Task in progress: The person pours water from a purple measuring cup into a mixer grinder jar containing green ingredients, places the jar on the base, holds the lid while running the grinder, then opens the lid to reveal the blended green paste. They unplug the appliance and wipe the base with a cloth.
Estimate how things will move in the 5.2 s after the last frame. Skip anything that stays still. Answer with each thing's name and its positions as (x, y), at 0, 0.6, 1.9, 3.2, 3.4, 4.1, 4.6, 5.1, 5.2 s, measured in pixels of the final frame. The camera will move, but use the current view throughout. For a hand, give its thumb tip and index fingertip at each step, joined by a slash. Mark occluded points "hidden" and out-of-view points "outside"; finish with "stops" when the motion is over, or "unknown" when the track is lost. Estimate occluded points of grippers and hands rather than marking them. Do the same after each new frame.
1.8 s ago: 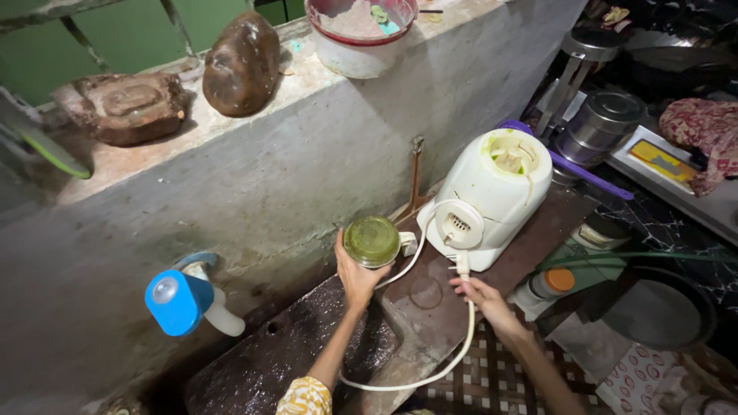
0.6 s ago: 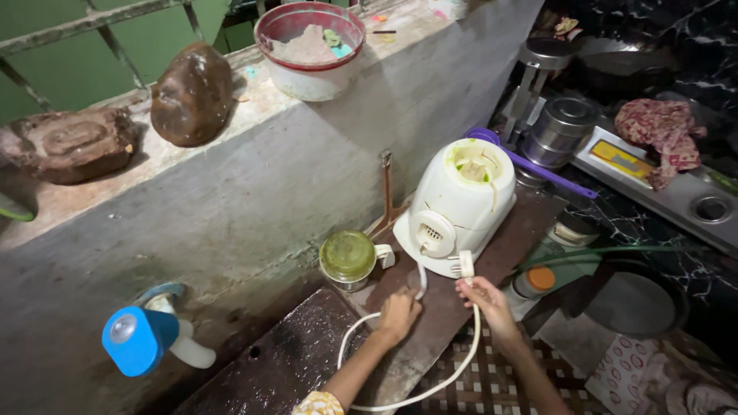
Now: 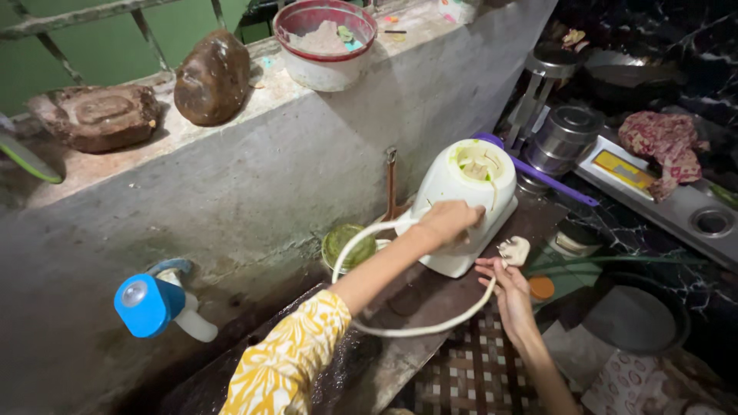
white power cord with plug: (421, 331) (413, 307) (486, 280) (545, 179) (544, 234) (447, 281) (433, 242) (431, 229) (430, 228)
left hand: (464, 233)/(470, 225) (430, 209)/(429, 202) (409, 229)/(407, 204) (489, 238)/(491, 239) (513, 213)/(520, 214) (419, 196)/(423, 204) (414, 205)/(416, 199) (421, 222)/(411, 208) (424, 227)/(411, 214)
right hand: (500, 262)/(487, 263) (490, 266)/(480, 266) (606, 236)/(604, 238) (668, 243)/(654, 242) (657, 247)/(633, 242) (509, 256)/(520, 240) (445, 255)/(455, 246) (425, 239)/(434, 241) (427, 239)/(433, 242)

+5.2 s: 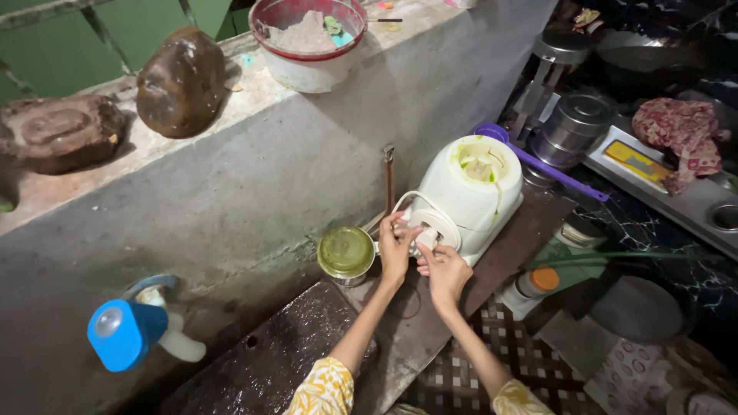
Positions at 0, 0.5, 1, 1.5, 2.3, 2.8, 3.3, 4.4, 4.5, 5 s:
white power cord with plug: (427, 231) (430, 229) (446, 215) stops
left hand: (420, 231)/(406, 217) (425, 232)/(412, 230) (409, 211)/(419, 218) (291, 283)/(308, 282) outside outside outside outside outside outside
right hand: (421, 245)/(428, 248) (432, 242)/(424, 253) (441, 210)/(428, 226) (344, 266)/(336, 281) outside outside outside outside outside (537, 412)/(553, 378)

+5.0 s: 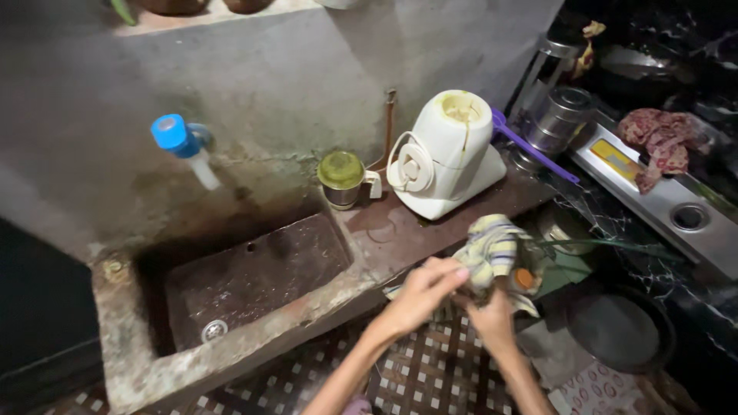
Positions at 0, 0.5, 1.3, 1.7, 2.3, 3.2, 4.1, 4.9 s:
yellow striped cloth: (494, 256) (465, 158) (455, 204) (467, 174) (462, 137) (471, 135) (465, 57) (502, 82)
left hand: (462, 273)/(466, 266) (407, 182)/(401, 171) (420, 171)/(405, 155) (423, 178)/(408, 152) (398, 181)/(404, 158) (396, 159)/(407, 147) (413, 120)/(412, 112) (417, 118)/(424, 111)
right hand: (470, 287)/(492, 258) (488, 170)/(482, 133) (464, 215)/(447, 194) (462, 193)/(449, 171) (457, 160)/(444, 130) (453, 160)/(437, 141) (446, 104)/(425, 98) (494, 96)/(490, 84)

